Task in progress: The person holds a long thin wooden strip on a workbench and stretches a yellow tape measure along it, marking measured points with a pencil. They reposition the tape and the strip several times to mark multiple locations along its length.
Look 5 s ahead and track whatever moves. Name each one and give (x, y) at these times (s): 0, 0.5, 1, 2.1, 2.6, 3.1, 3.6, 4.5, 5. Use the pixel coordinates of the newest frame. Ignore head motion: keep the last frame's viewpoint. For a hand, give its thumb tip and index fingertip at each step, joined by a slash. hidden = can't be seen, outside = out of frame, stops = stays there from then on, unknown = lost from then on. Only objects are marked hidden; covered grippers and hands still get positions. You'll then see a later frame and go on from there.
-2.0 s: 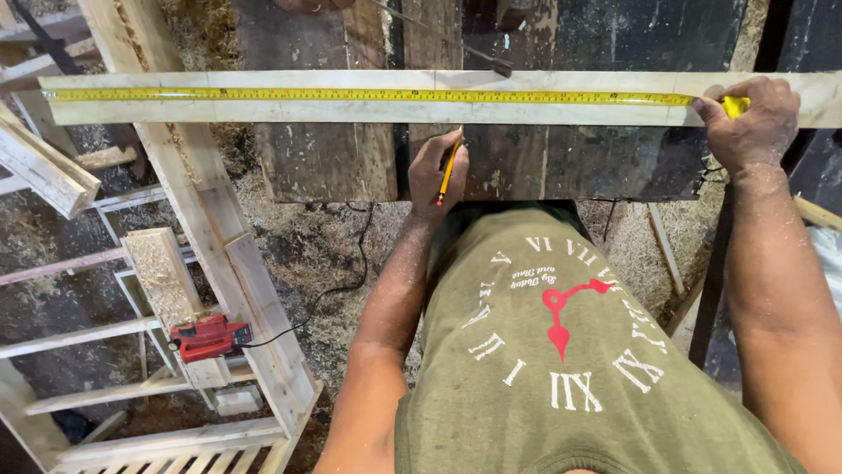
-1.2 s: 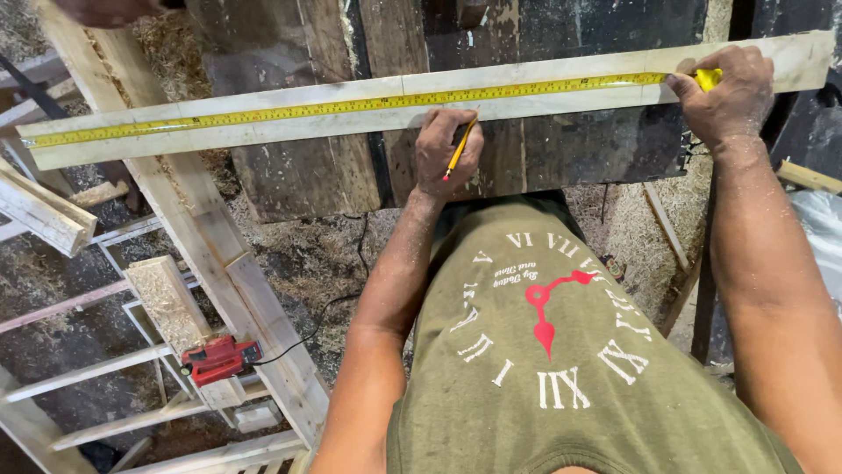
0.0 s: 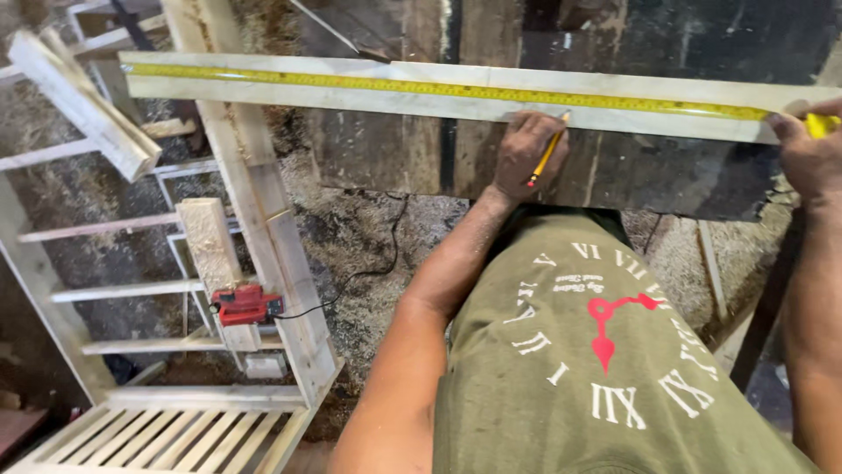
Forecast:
yellow pencil: (547, 153) (545, 152) (545, 146) (549, 160) (550, 162) (548, 166) (557, 173) (598, 176) (563, 172)
left hand: (563, 136)/(560, 129) (561, 135)/(560, 124) (561, 131)/(558, 121) (567, 143)/(565, 135) (568, 144)/(566, 137) (568, 148)/(565, 142) (582, 155)/(586, 145) (629, 162)/(624, 144) (577, 165)/(575, 153)
right hand: (773, 108)/(804, 96) (767, 110)/(788, 102) (749, 121)/(771, 116) (775, 131)/(819, 124) (774, 132)/(818, 126) (774, 131)/(820, 127) (772, 125)/(821, 123) (775, 126)/(815, 120) (779, 128)/(819, 122)

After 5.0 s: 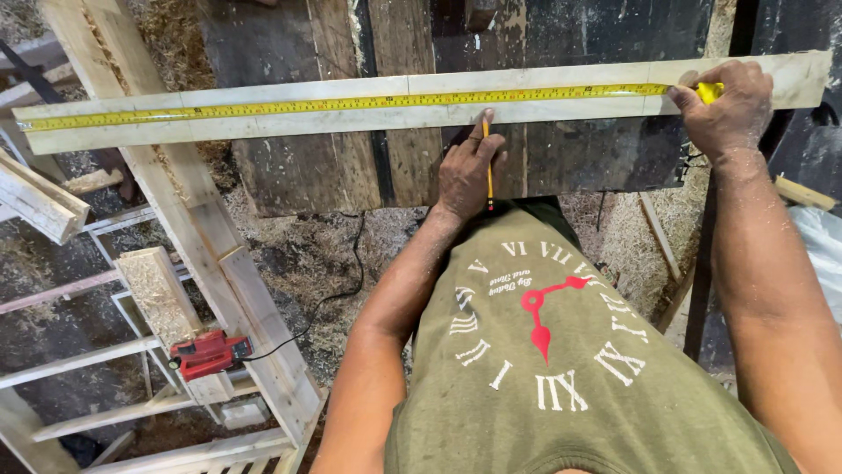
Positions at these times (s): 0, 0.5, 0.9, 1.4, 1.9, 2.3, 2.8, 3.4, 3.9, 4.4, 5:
yellow pencil: (488, 161) (488, 165) (476, 170) (464, 169) (456, 158) (450, 152) (448, 151) (450, 147) (450, 144) (448, 141) (450, 137)
left hand: (500, 153)/(495, 141) (499, 153)/(493, 142) (496, 155)/(490, 135) (476, 151)/(471, 130) (473, 137)/(470, 127) (471, 131)/(469, 121) (469, 129)/(467, 121) (470, 127)/(468, 118) (473, 121)/(470, 114) stops
right hand: (670, 92)/(701, 82) (664, 96)/(697, 87) (666, 97)/(698, 88) (669, 99)/(700, 90) (663, 104)/(696, 96) (666, 100)/(699, 91) (666, 101)/(700, 92) (666, 97)/(699, 89) (673, 94)/(705, 83) (674, 97)/(706, 85) (667, 77)/(687, 65)

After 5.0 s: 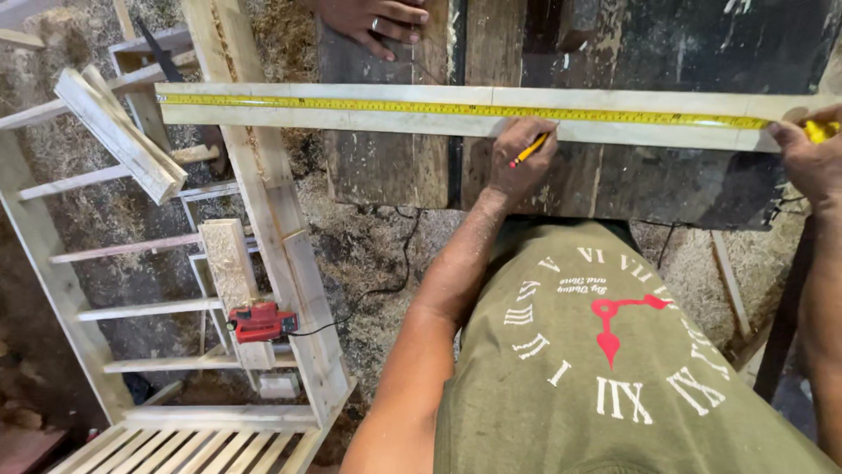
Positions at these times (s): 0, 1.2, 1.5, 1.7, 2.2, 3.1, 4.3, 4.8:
yellow pencil: (530, 149) (394, 162) (380, 149) (378, 134) (377, 125) (377, 124) (386, 128) (394, 133)
left hand: (553, 135)/(552, 129) (406, 137)/(405, 128) (395, 127)/(393, 119) (396, 115)/(393, 110) (402, 108)/(398, 105) (400, 109)/(398, 105) (411, 113)/(408, 109) (421, 115)/(417, 114)
right hand: (771, 113)/(795, 102) (778, 116)/(821, 110) (772, 98)/(797, 93) (776, 94)/(803, 83) (773, 86)/(774, 94) unknown

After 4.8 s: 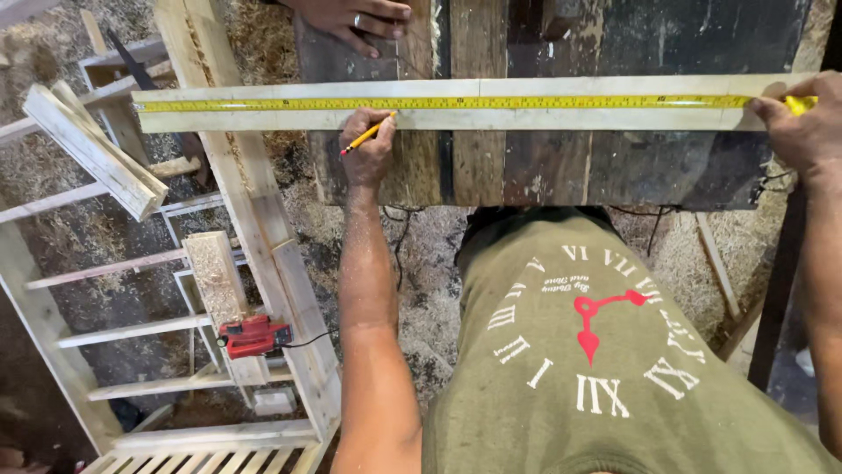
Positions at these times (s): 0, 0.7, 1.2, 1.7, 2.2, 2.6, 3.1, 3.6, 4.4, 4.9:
yellow pencil: (364, 134) (395, 196) (410, 192) (440, 203) (446, 208) (583, 199) (543, 180) (352, 178) (360, 184) (358, 199)
yellow tape measure: (458, 101) (455, 107) (470, 112) (504, 127) (508, 130) (514, 131) (514, 113) (492, 97) (493, 114) (493, 125)
left hand: (391, 116)/(387, 114) (392, 162)/(385, 152) (410, 169)/(399, 157) (439, 171)/(424, 156) (446, 175)/(429, 159) (579, 177)/(587, 163) (545, 153)/(545, 129) (348, 145)/(317, 145) (361, 158)/(328, 159) (363, 170)/(333, 173)
right hand: (748, 98)/(788, 90) (747, 108)/(783, 100) (766, 115)/(803, 109) (784, 129)/(816, 121) (791, 131)/(828, 123) (798, 127)/(841, 121) (809, 119)/(836, 112) (791, 124)/(812, 119) unknown

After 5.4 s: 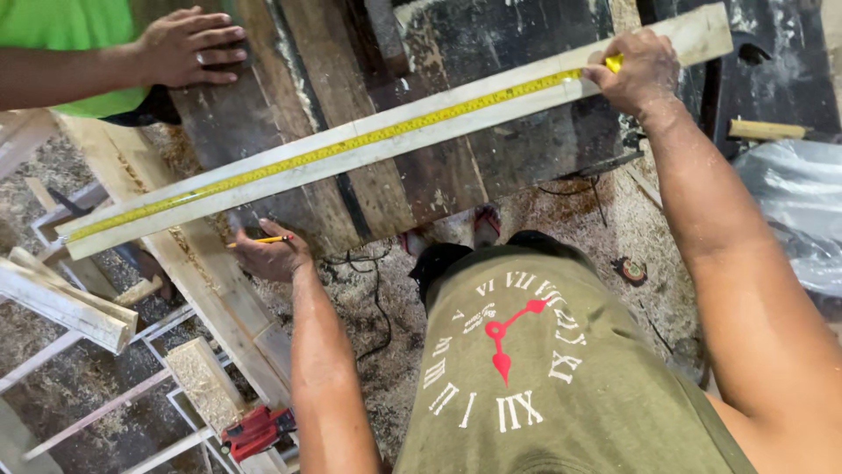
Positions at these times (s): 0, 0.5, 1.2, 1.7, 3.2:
yellow pencil: (261, 241) (267, 237) (268, 241) (325, 223) (513, 152)
yellow tape measure: (366, 138) (366, 137) (350, 145) (356, 144) (360, 138)
left hand: (259, 213)/(232, 223) (262, 208)/(236, 219) (260, 211)/(232, 221) (324, 194)/(312, 199) (530, 142)/(517, 122)
right hand: (570, 66)/(597, 55) (578, 65)/(604, 52) (577, 66)/(608, 54) (582, 66)/(612, 52) (596, 66)/(624, 53)

